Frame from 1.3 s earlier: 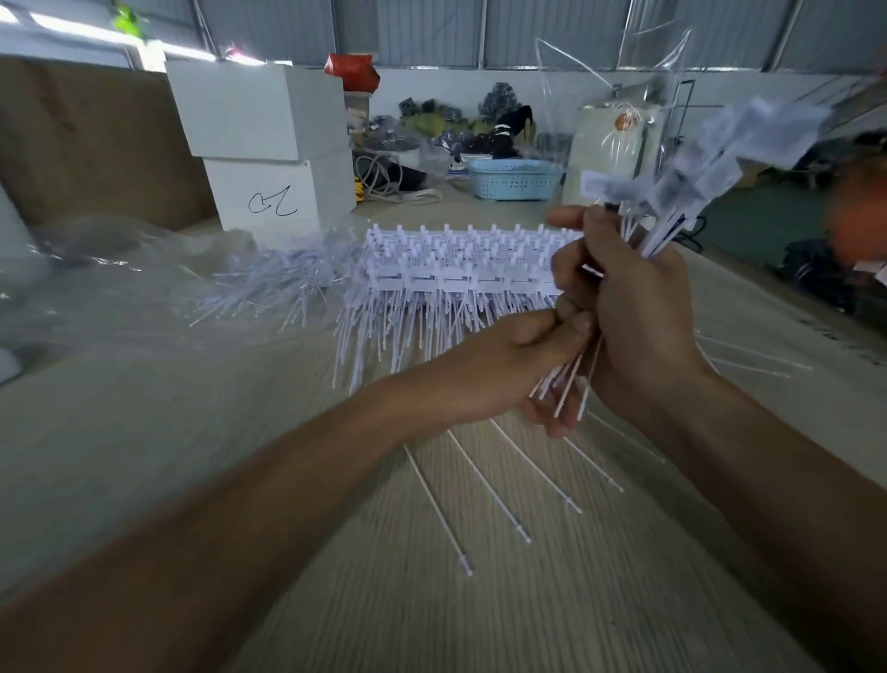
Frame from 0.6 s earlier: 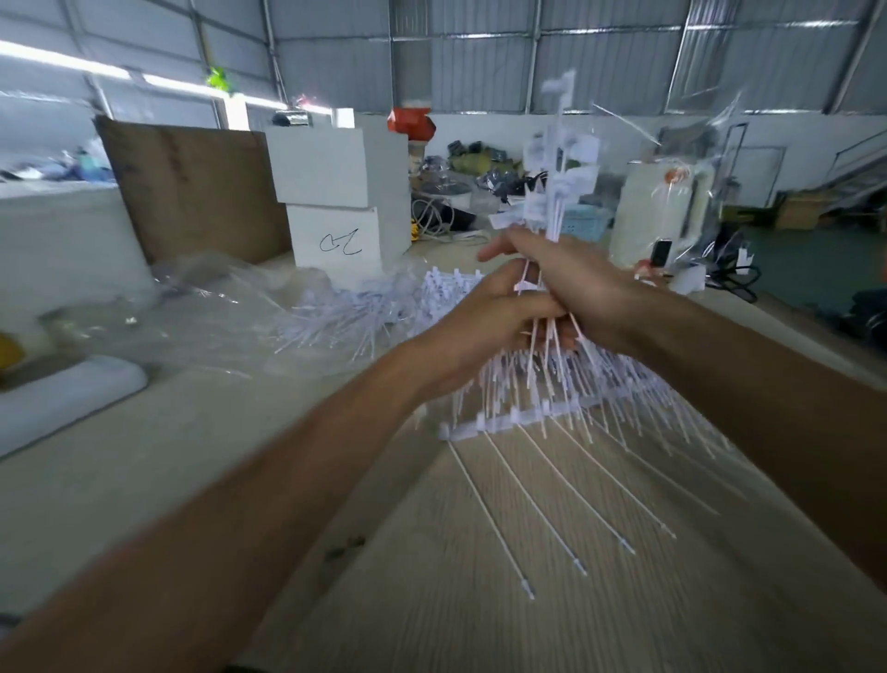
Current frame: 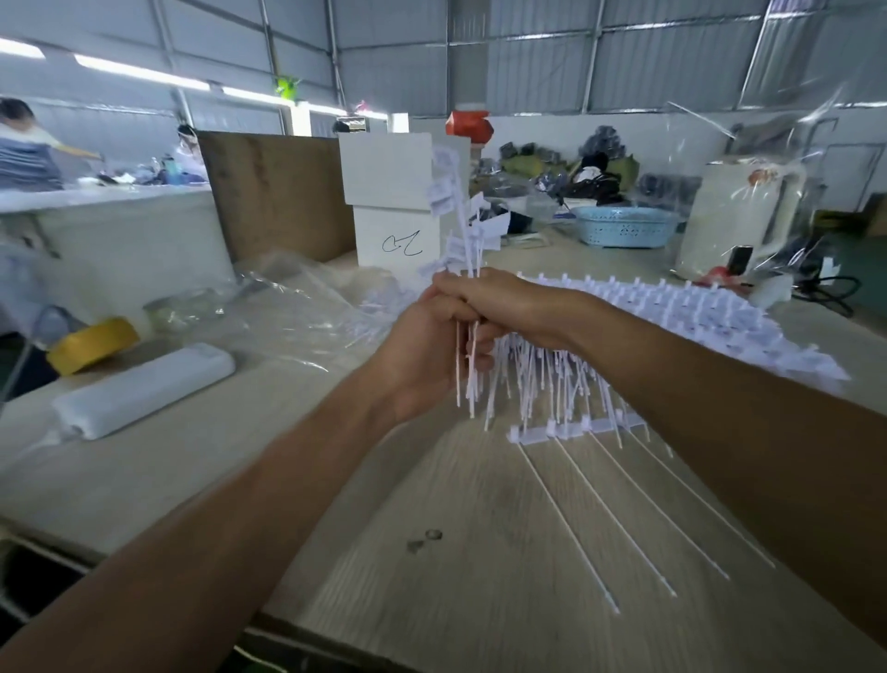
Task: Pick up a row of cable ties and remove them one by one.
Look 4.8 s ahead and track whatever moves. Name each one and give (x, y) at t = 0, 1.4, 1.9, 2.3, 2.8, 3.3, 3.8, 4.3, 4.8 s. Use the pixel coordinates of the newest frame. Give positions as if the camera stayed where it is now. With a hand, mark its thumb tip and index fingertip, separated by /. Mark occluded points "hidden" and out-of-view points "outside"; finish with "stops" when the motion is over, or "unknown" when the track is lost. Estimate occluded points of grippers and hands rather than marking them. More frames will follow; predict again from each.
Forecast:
bundle of white cable ties: (467, 257) (372, 335) (406, 286) hidden hidden hidden hidden hidden hidden
clear plastic bag of cable ties: (305, 312) (345, 291) (339, 286) (377, 316) stops
row of white cable ties: hidden hidden hidden hidden (593, 347) (633, 247) (632, 147) (597, 158) (608, 270)
left hand: (476, 320)/(494, 303) (390, 339)/(401, 350) (387, 289)/(381, 288) (429, 305)/(424, 311) (554, 331)/(550, 324) (588, 233)/(588, 218) (549, 156)/(567, 159) (663, 170)/(640, 170) (583, 256)/(571, 267)
right hand: (436, 275)/(430, 315) (436, 213)/(432, 225) (447, 222)/(434, 228) (566, 319)/(551, 318) (650, 349)/(620, 329) (691, 284)/(691, 248) (709, 207)/(702, 190) (638, 177)/(636, 139) outside/(743, 236)

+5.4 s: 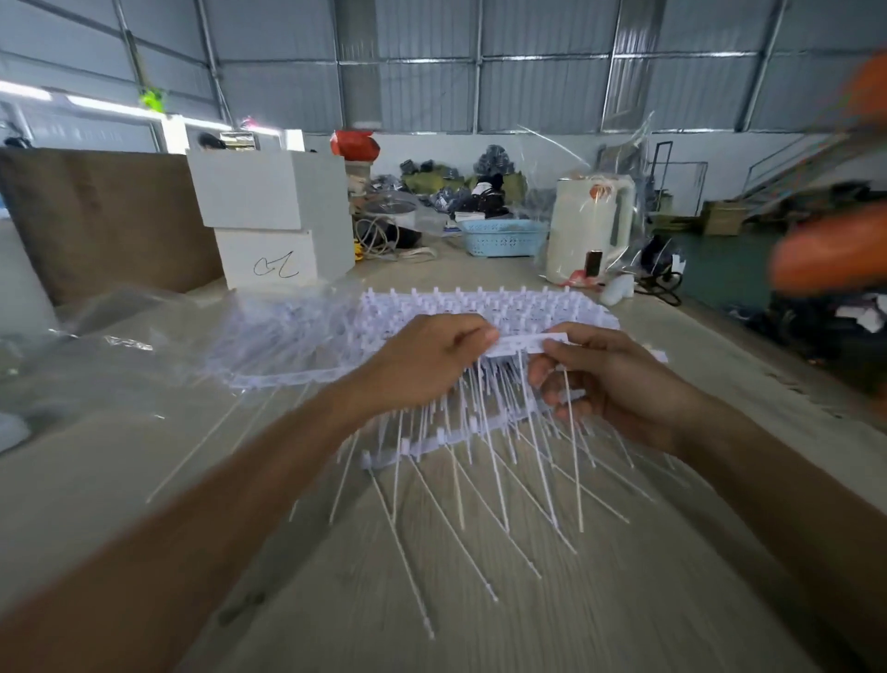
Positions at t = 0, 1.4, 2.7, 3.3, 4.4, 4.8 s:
row of white cable ties: (443, 364) (385, 382) (378, 389) (376, 392) (358, 420) (375, 405)
bundle of white cable ties: hidden (602, 338) (559, 433) (503, 343) (511, 395) (542, 382)
left hand: (490, 331)/(484, 353) (514, 371)/(503, 401) (479, 340)/(448, 380) (467, 361)/(464, 389) (463, 338)/(475, 344) (480, 345)/(482, 361)
right hand: (542, 347)/(533, 354) (585, 322)/(575, 323) (500, 368)/(504, 395) (491, 364)/(495, 371) (503, 349)/(490, 389) (522, 338)/(531, 372)

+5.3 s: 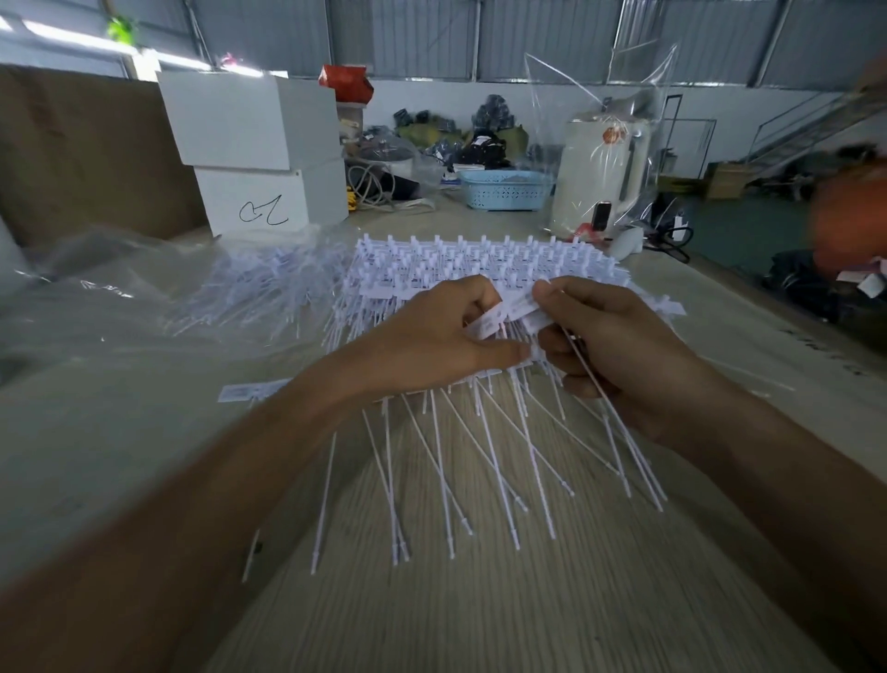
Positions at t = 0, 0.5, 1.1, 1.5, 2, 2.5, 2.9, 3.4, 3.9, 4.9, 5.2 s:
row of white cable ties: (395, 364) (389, 363) (394, 364) (389, 372) (399, 377) (401, 360) (400, 362) (405, 358) (398, 347) (415, 352) (407, 352)
bundle of white cable ties: (565, 330) (569, 331) (568, 310) (622, 270) (581, 299) (594, 262) (570, 306) (574, 277) (546, 284) (567, 300) (564, 284)
left hand: (537, 352)/(502, 331) (504, 290)/(493, 335) (505, 328)/(462, 363) (498, 331)/(504, 354) (493, 326)/(515, 315) (503, 329)/(513, 309) (505, 321)/(508, 296) (490, 282)/(465, 323) (489, 304)/(452, 333) (491, 324)/(490, 298) (493, 305)/(490, 306)
right hand: (533, 286)/(536, 316) (525, 292)/(530, 314) (537, 303)/(533, 311) (606, 239)/(585, 250) (561, 273)/(534, 233) (563, 273)/(535, 299) (523, 293)/(531, 348) (527, 285)/(518, 321) (533, 297)/(536, 339) (523, 287)/(507, 352) (514, 302)/(512, 338)

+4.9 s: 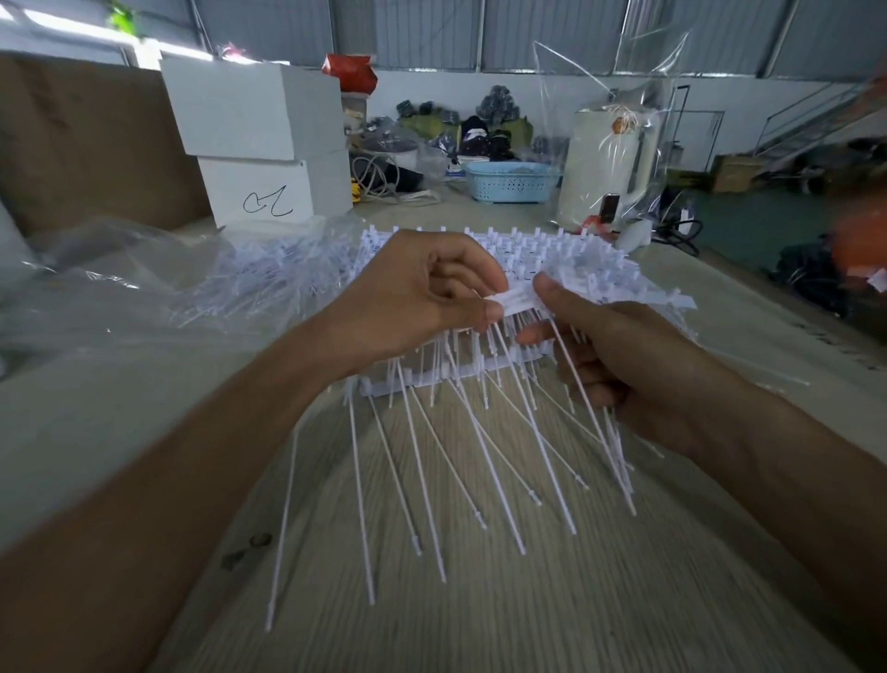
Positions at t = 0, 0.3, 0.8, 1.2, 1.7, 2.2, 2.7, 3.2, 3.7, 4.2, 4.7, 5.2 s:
row of white cable ties: (423, 344) (414, 344) (427, 343) (427, 335) (416, 358) (440, 344) (440, 340) (452, 331) (419, 329) (418, 356) (456, 331) (464, 335)
bundle of white cable ties: (579, 291) (576, 275) (593, 255) (590, 257) (619, 243) (587, 279) (576, 280) (588, 275) (582, 276) (600, 265) (590, 251) (594, 256)
left hand: (500, 316)/(499, 289) (502, 297)/(498, 297) (507, 283)/(482, 318) (516, 304)/(471, 336) (501, 318)/(497, 343) (495, 308)/(502, 302) (482, 254)/(464, 289) (497, 268)/(478, 305) (481, 313)/(469, 321) (484, 329)/(472, 352) (491, 304)/(503, 285) (500, 281)/(488, 321)
right hand: (534, 278)/(516, 345) (525, 294)/(522, 330) (542, 271)/(541, 318) (543, 277)/(549, 328) (596, 235)/(592, 283) (538, 277)/(534, 332) (521, 294)/(507, 336) (532, 284)/(513, 309) (529, 303)/(539, 354) (577, 292)/(583, 344) (572, 233)/(549, 301) (535, 281)/(526, 322)

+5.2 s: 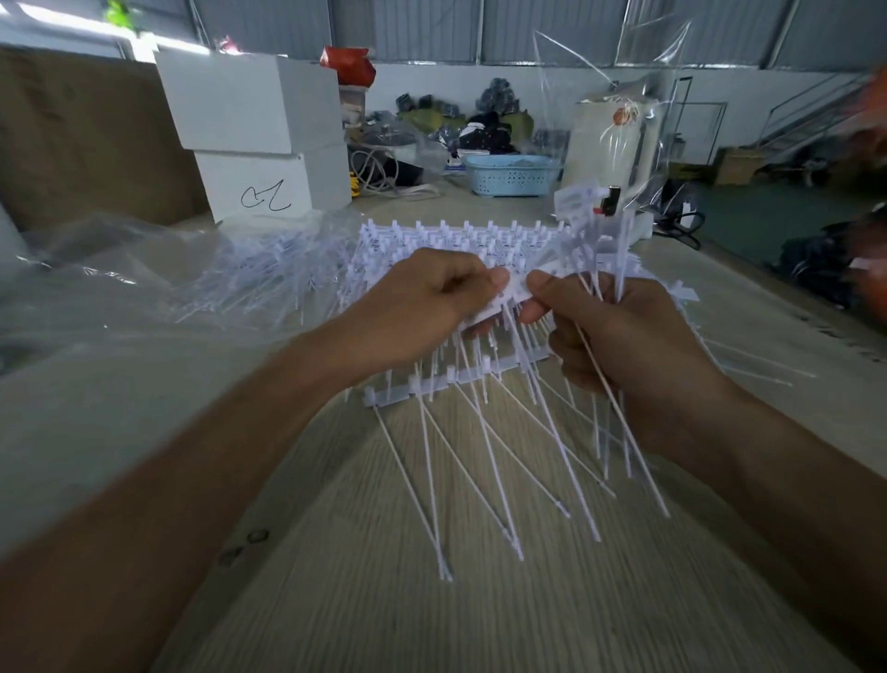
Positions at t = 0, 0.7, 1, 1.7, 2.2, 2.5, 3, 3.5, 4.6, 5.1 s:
row of white cable ties: (464, 330) (452, 325) (453, 329) (472, 331) (492, 312) (494, 300) (462, 312) (454, 347) (497, 285) (490, 324)
bundle of white cable ties: (596, 250) (593, 256) (682, 206) (579, 246) (588, 245) (605, 237) (589, 247) (690, 197) (610, 239) (587, 293)
left hand: (500, 275)/(488, 316) (505, 302)/(471, 344) (503, 288)/(485, 334) (510, 296)/(506, 298) (495, 284)/(496, 295) (501, 275)/(505, 300) (485, 302)/(444, 312) (483, 337)/(461, 369) (494, 258)/(504, 287) (517, 296)/(522, 332)
right hand: (536, 275)/(527, 317) (546, 288)/(570, 341) (636, 208)/(643, 276) (539, 275)/(528, 329) (550, 266)/(533, 318) (557, 260)/(571, 321) (538, 279)/(561, 340) (652, 213)/(627, 252) (547, 267)/(539, 320) (586, 288)/(605, 353)

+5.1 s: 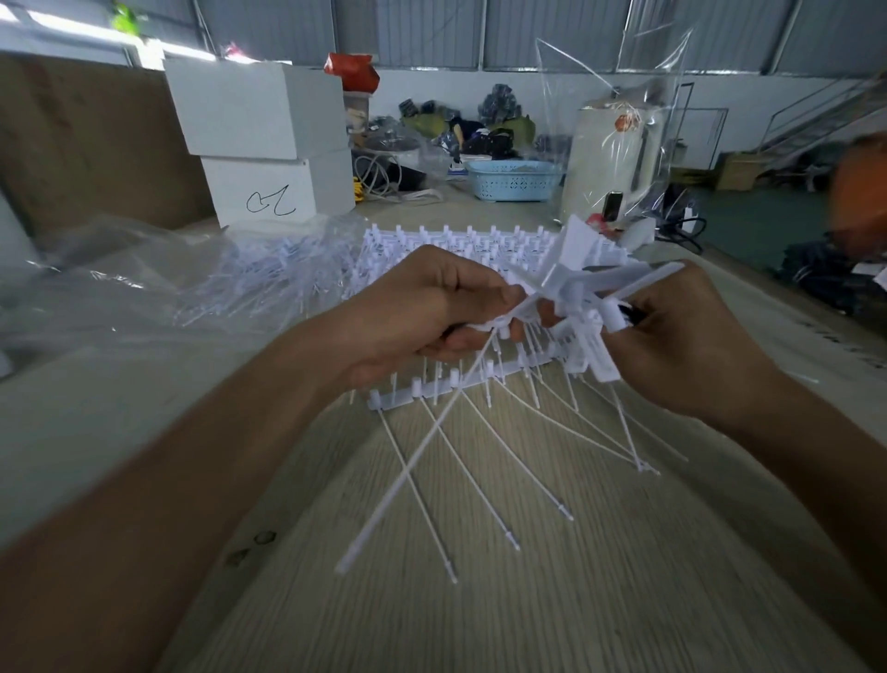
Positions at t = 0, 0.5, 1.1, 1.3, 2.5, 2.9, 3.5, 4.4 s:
clear plastic bag of cable ties: (188, 280) (188, 280) (188, 280) (188, 280) (188, 280) (188, 280) (188, 280) (125, 275)
row of white cable ties: (493, 329) (455, 349) (505, 276) (507, 261) hidden hidden hidden hidden
bundle of white cable ties: (589, 298) (584, 304) (610, 250) (599, 251) (712, 221) (677, 234) (485, 210) (204, 255)
left hand: (520, 302)/(525, 337) (500, 328)/(484, 361) (510, 271)/(514, 247) (514, 255)/(502, 234) (647, 352)/(630, 350) (633, 344)/(649, 370) (463, 238)/(474, 308) (204, 269)/(211, 295)
right hand: (588, 294)/(607, 358) (583, 300)/(586, 351) (561, 254)/(532, 297) (546, 259)/(525, 301) (636, 190)/(589, 208) (621, 211)/(578, 271) (422, 189)/(401, 276) (295, 229)/(288, 227)

